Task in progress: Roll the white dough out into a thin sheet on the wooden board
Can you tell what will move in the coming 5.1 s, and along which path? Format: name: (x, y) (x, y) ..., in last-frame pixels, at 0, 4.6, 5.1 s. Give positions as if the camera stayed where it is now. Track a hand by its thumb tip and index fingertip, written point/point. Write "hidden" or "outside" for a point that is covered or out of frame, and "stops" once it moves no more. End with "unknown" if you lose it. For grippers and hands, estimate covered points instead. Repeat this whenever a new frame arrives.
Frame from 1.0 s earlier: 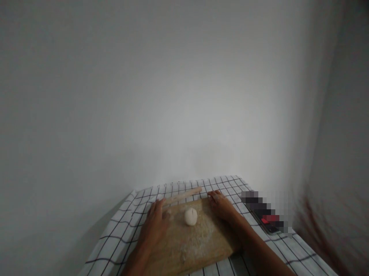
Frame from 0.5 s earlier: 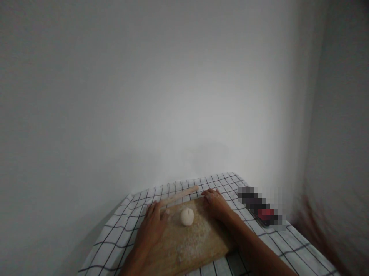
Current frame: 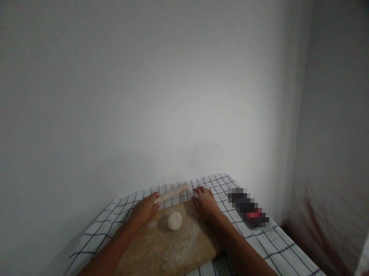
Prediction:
wooden rolling pin: (168, 195) (172, 219) (173, 220)
left hand: (158, 203)/(161, 199) (168, 211)/(156, 211) (170, 212)/(156, 216)

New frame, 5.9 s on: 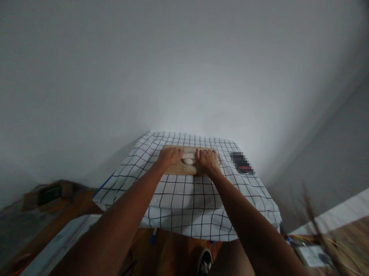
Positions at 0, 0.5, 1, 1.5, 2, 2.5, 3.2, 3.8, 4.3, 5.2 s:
wooden rolling pin: (189, 156) (188, 160) (189, 162) (189, 157) (190, 157) (189, 157) (189, 163) (189, 158) (190, 156) (189, 163)
right hand: (199, 153)/(198, 152) (198, 157)/(200, 162) (197, 160)/(198, 161) (197, 153)/(199, 157) (199, 157)/(200, 157) (200, 154)/(202, 157) (198, 160)/(200, 164) (200, 155)/(201, 158) (200, 152)/(203, 154) (199, 158)/(201, 162)

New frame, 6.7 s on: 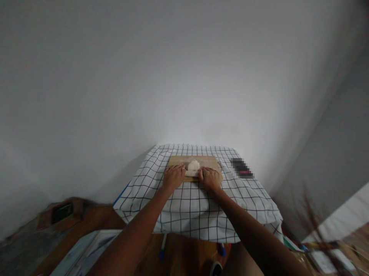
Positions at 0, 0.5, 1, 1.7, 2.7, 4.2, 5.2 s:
wooden rolling pin: (192, 173) (193, 173) (192, 172) (192, 167) (193, 162) (201, 150) (193, 161)
left hand: (184, 171)/(186, 169) (185, 171)/(186, 170) (186, 169)/(186, 169) (186, 163)/(185, 164) (189, 158)/(191, 158) (189, 166)/(192, 167) (183, 154)/(183, 155)
right hand: (201, 170)/(201, 173) (200, 170)/(201, 172) (201, 168)/(201, 171) (199, 160)/(202, 161) (199, 158)/(203, 168) (204, 157)/(206, 160) (200, 160)/(207, 167)

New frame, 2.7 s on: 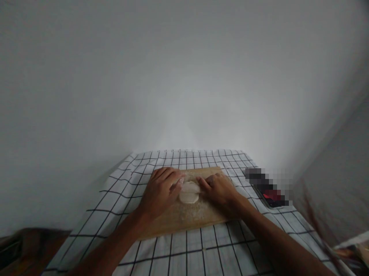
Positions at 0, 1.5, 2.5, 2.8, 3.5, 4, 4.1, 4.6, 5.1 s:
wooden rolling pin: (189, 188) (201, 163) (188, 185) (189, 189) stops
white dough: (189, 192) (191, 185) (189, 187) stops
left hand: (181, 183)/(185, 181) (184, 195)/(188, 195) (170, 176)/(172, 176) (176, 180)/(179, 181) (175, 181)/(179, 183) (176, 181)/(179, 183) (176, 181)/(179, 183) (175, 179)/(181, 178) (173, 178)/(178, 172)
right hand: (199, 179)/(207, 192) (206, 174)/(210, 178) (201, 184)/(213, 192) (201, 185)/(208, 189) (200, 189)/(206, 189) (200, 189)/(206, 189) (200, 187)/(206, 187) (202, 179)/(207, 183) (205, 183)/(199, 179)

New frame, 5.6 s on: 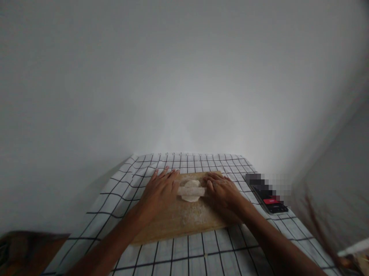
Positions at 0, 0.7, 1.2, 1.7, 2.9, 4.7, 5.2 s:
wooden rolling pin: (192, 191) (194, 188) (195, 191) (195, 197) (194, 179) (199, 193) (198, 188)
left hand: (174, 186)/(181, 179) (184, 179)/(187, 175) (184, 179)/(185, 173) (182, 183)/(186, 177) (182, 168)/(180, 174) (195, 186)/(206, 189) (188, 173)/(189, 176)
right hand: (209, 182)/(204, 182) (205, 177)/(202, 175) (209, 181)/(205, 176) (209, 191)/(204, 189) (202, 162)/(205, 169) (209, 184)/(215, 193) (207, 175)/(208, 180)

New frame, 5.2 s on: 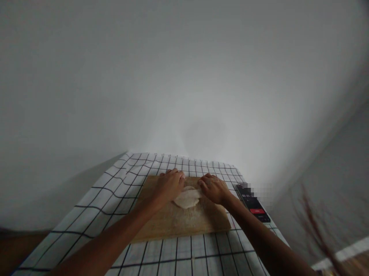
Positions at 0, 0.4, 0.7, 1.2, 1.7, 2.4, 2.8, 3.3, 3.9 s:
wooden rolling pin: (191, 192) (194, 197) (193, 204) (193, 193) (195, 190) (192, 200) (189, 199) (188, 180) (193, 189)
left hand: (184, 176)/(184, 180) (190, 180)/(190, 178) (189, 188)/(192, 183) (192, 184)/(188, 188) (195, 183)/(189, 188) (190, 190)/(195, 187) (188, 185)/(186, 188) (191, 177)/(182, 186) (192, 180)/(187, 184)
right hand: (201, 181)/(201, 185) (206, 191)/(200, 190) (202, 210)/(198, 199) (198, 181)/(200, 186) (198, 182)/(196, 180) (202, 201)/(199, 193) (199, 194)/(200, 195) (192, 174)/(195, 178) (202, 180)/(199, 181)

